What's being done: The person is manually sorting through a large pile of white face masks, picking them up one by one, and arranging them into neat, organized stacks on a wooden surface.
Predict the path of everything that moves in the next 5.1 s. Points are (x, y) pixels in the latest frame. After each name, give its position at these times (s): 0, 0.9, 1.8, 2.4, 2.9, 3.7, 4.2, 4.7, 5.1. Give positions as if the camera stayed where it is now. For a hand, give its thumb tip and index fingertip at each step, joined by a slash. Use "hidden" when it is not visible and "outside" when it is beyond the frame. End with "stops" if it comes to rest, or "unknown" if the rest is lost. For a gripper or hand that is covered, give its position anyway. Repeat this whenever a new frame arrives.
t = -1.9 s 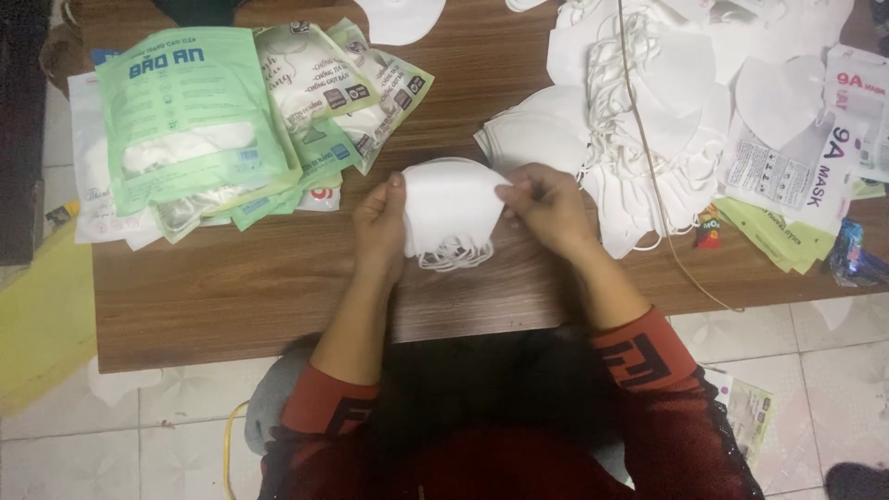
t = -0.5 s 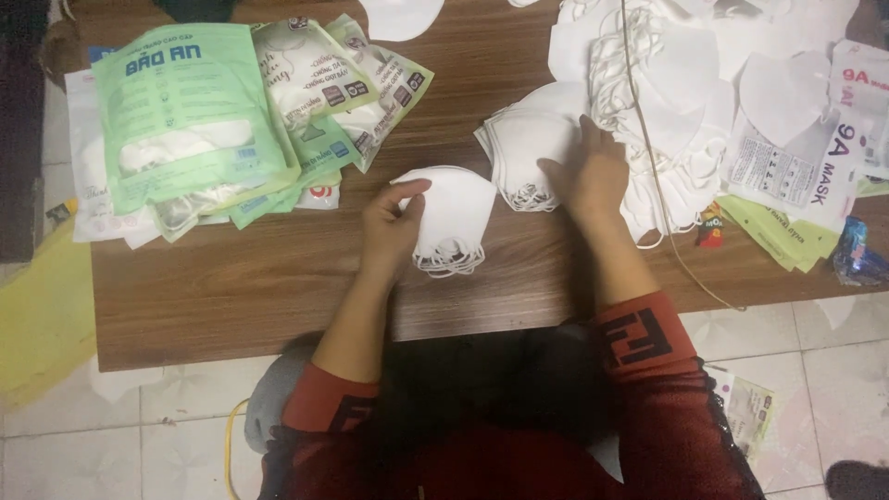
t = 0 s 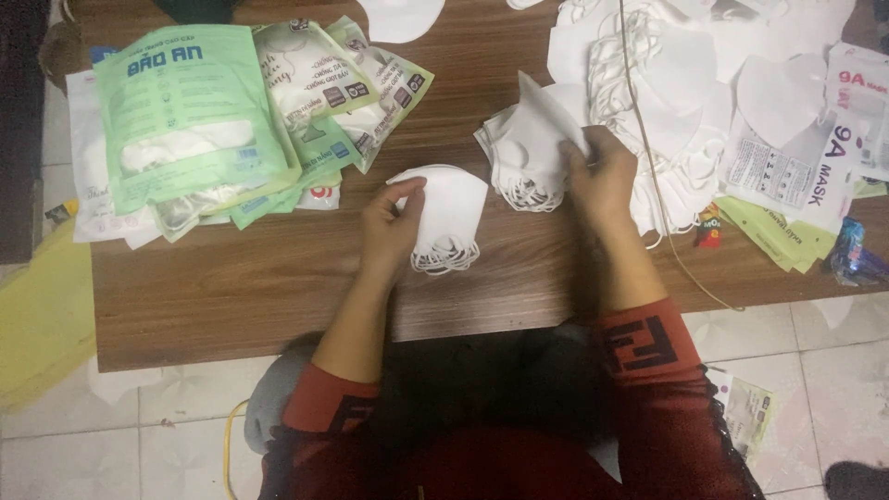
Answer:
white face mask: (553, 115) (456, 212) hidden hidden hidden hidden hidden hidden hidden
white face mask: hidden (531, 137) (531, 141) (462, 200) (456, 202) hidden hidden hidden hidden
white face mask: hidden hidden hidden hidden (531, 135) (522, 142) (453, 197) (446, 201) hidden
right hand: (567, 146)/(577, 136) (538, 166)/(572, 123) (556, 151)/(569, 131) (494, 186)/(501, 182) (481, 193)/(489, 189) (547, 145)/(554, 135) (472, 187)/(479, 182) (527, 161)/(570, 109) (539, 150)/(556, 123)

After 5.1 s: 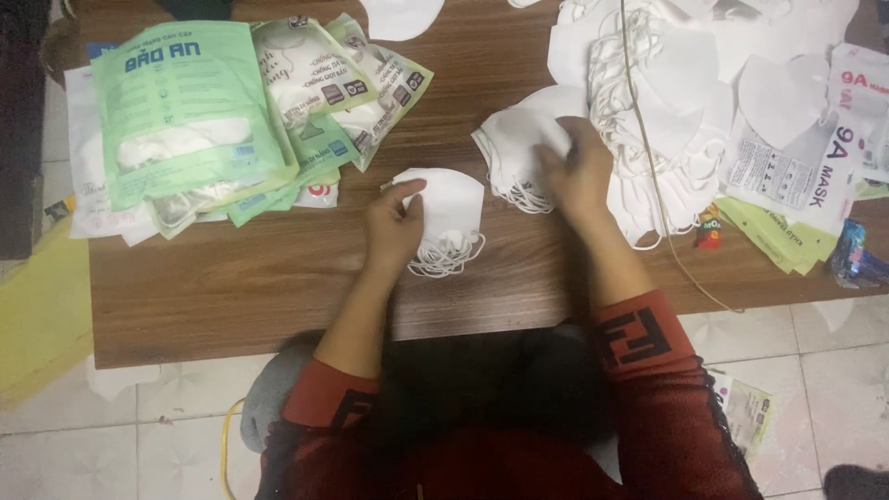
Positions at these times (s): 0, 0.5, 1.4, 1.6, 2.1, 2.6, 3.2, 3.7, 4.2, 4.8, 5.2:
white face mask: (528, 140) (457, 205) (450, 208) hidden hidden hidden hidden hidden hidden hidden hidden
white face mask: hidden hidden (519, 147) (516, 148) (462, 210) (457, 220) hidden hidden hidden hidden hidden
white face mask: hidden hidden hidden hidden hidden (519, 147) (518, 149) (511, 154) (455, 213) hidden hidden
left hand: (418, 199)/(424, 184) (413, 179)/(418, 175) (422, 203)/(421, 172) (421, 205)/(427, 188) (435, 189)/(431, 187) (430, 190)/(430, 190) (425, 205)/(431, 187) (425, 180)/(426, 187) (418, 189)/(424, 188) (417, 195)/(422, 194) (418, 197)/(423, 197)
right hand: (541, 150)/(558, 123) (458, 202)/(473, 183) (533, 163)/(555, 126) (540, 150)/(548, 132) (478, 191)/(481, 183) (529, 167)/(563, 120) (529, 169)/(563, 120) (510, 167)/(531, 153) (503, 167)/(515, 141) (518, 178)/(553, 129) (523, 163)/(555, 115)

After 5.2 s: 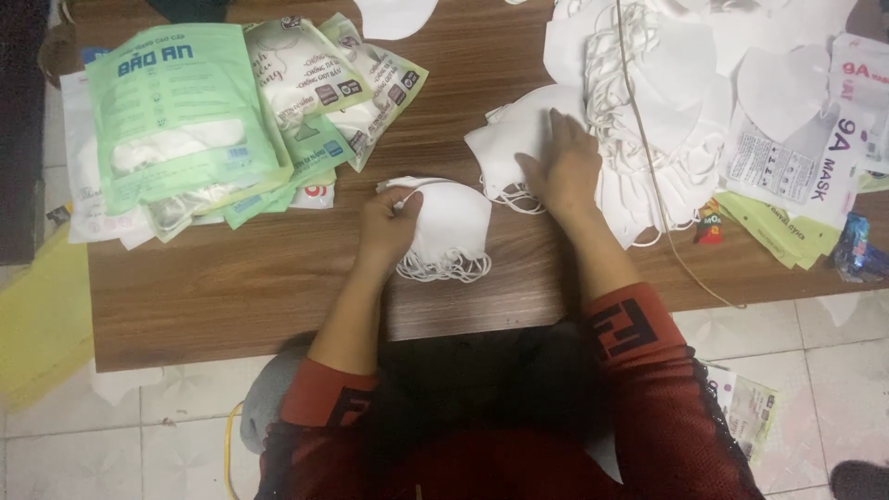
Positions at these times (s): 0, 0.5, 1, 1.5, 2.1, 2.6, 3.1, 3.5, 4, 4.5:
stack of white face masks: (446, 224) (453, 219) (461, 210) (488, 201) (450, 201) (440, 221) (440, 212) stops
white face mask: (508, 150) (512, 167) (539, 146) (488, 191) (449, 191) hidden hidden hidden hidden hidden
white face mask: hidden hidden hidden hidden (523, 145) (465, 175) (448, 197) hidden hidden hidden
white face mask: hidden hidden hidden hidden hidden hidden (526, 136) (527, 132) (479, 150) (441, 186)
left hand: (416, 194)/(421, 195) (417, 182)/(418, 176) (418, 168)/(424, 165) (446, 177)/(450, 182) (408, 177)/(411, 140) (432, 169)/(425, 165) (404, 174)/(408, 162) (405, 182)/(391, 144) (425, 166)/(423, 160) (405, 164)/(413, 172)
right hand: (521, 158)/(552, 109) (541, 147)/(545, 137) (583, 129)/(588, 125) (518, 166)/(519, 162) (545, 130)/(549, 109) (494, 157)/(491, 149) (544, 145)/(545, 123) (549, 144)/(551, 129) (498, 176)/(498, 167) (494, 161)/(493, 147)

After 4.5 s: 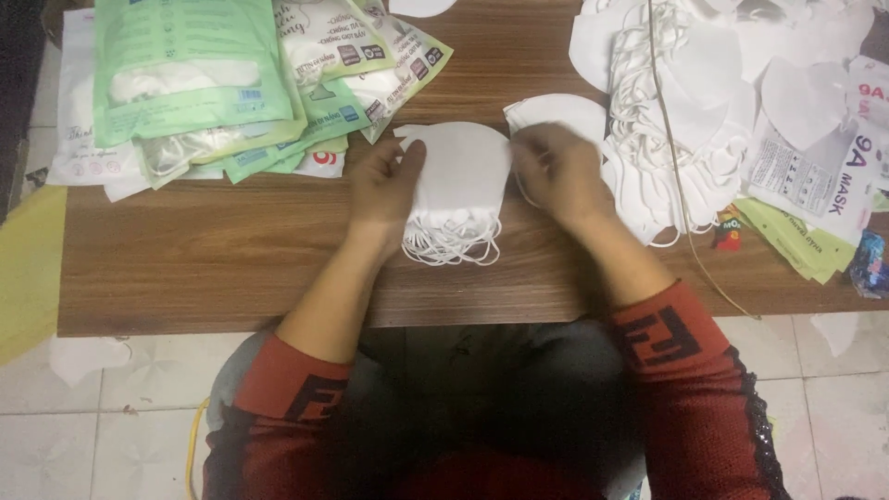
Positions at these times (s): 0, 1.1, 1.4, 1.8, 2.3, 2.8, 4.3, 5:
white face mask: (556, 118) (459, 184) (462, 187) hidden hidden hidden hidden hidden
white face mask: hidden (557, 128) (557, 128) (546, 130) (480, 158) (461, 172) hidden hidden
white face mask: hidden hidden hidden hidden hidden (555, 137) (463, 168) (459, 174)
left hand: (423, 142)/(431, 152) (435, 161)/(434, 165) (428, 159)/(434, 164) (426, 166)/(430, 170) (424, 161)/(433, 168) (419, 158)/(437, 165) (425, 160)/(433, 148) (423, 164)/(430, 180)
right hand: (516, 148)/(515, 135) (454, 209)/(454, 194) (503, 160)/(505, 147) (539, 155)/(545, 143) (499, 175)/(498, 163) (447, 212)/(449, 210) (466, 205)/(470, 202) (484, 168)/(487, 164)

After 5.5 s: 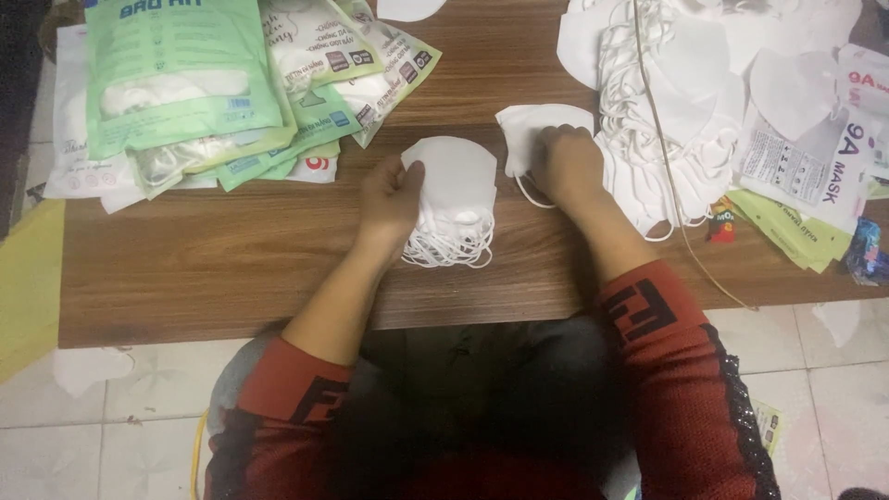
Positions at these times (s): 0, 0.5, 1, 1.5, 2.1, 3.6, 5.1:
white face mask: (535, 133) (535, 134) (456, 168) (462, 173) (458, 171) hidden hidden
white face mask: hidden hidden (543, 139) (543, 139) (541, 132) (462, 193) hidden
white face mask: hidden hidden hidden hidden hidden (532, 134) (442, 175)
left hand: (420, 158)/(429, 172) (416, 170)/(423, 174) (427, 166)/(435, 171) (432, 167)/(439, 174) (416, 150)/(424, 147) (424, 157)/(427, 162) (413, 152)/(425, 158)
right hand: (539, 163)/(546, 141) (538, 164)/(542, 147) (468, 208)/(467, 187) (446, 205)/(445, 200) (516, 179)/(519, 152) (535, 166)/(538, 145) (446, 207)/(440, 193)

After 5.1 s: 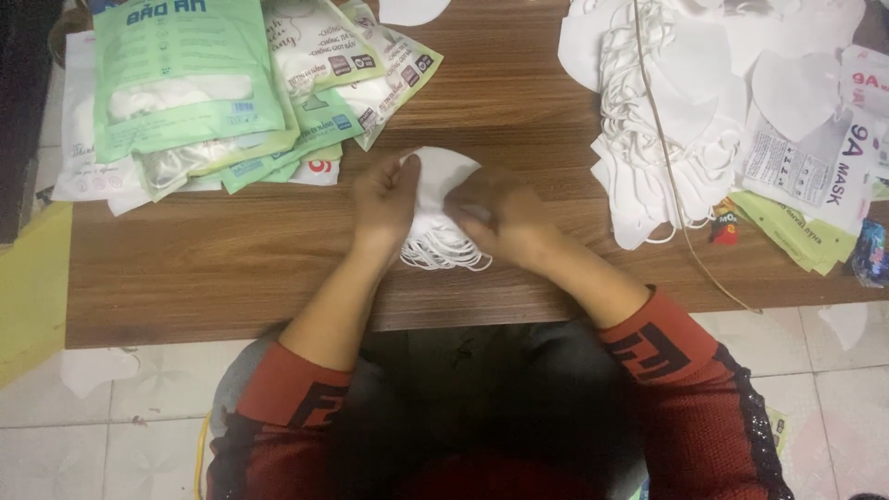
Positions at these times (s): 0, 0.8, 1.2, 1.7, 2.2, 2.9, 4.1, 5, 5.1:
stack of white face masks: (439, 203) (496, 158) (526, 152) stops
thin stack of white face masks: hidden (394, 152) (421, 171) (433, 187) (432, 184) (452, 202) (450, 195) (444, 198) (436, 204)
white face mask: hidden hidden hidden (543, 132) (505, 169) (456, 199) (453, 191) hidden hidden
white face mask: hidden hidden hidden hidden hidden (545, 134) (545, 134) (521, 151) (497, 179)
left hand: (414, 156)/(426, 162) (331, 133)/(332, 112) (390, 147)/(392, 132) (407, 156)/(417, 157) (410, 160)/(419, 160) (435, 169)/(442, 162) (433, 178)/(443, 164) (434, 169)/(437, 170) (443, 165)/(438, 165)
right hand: (447, 210)/(441, 196) (489, 187)/(486, 176) (552, 123)/(556, 111) (544, 144)/(571, 108) (506, 167)/(519, 143) (456, 196)/(474, 164) (539, 150)/(564, 106) (540, 126)/(548, 125) (507, 158)/(514, 139)

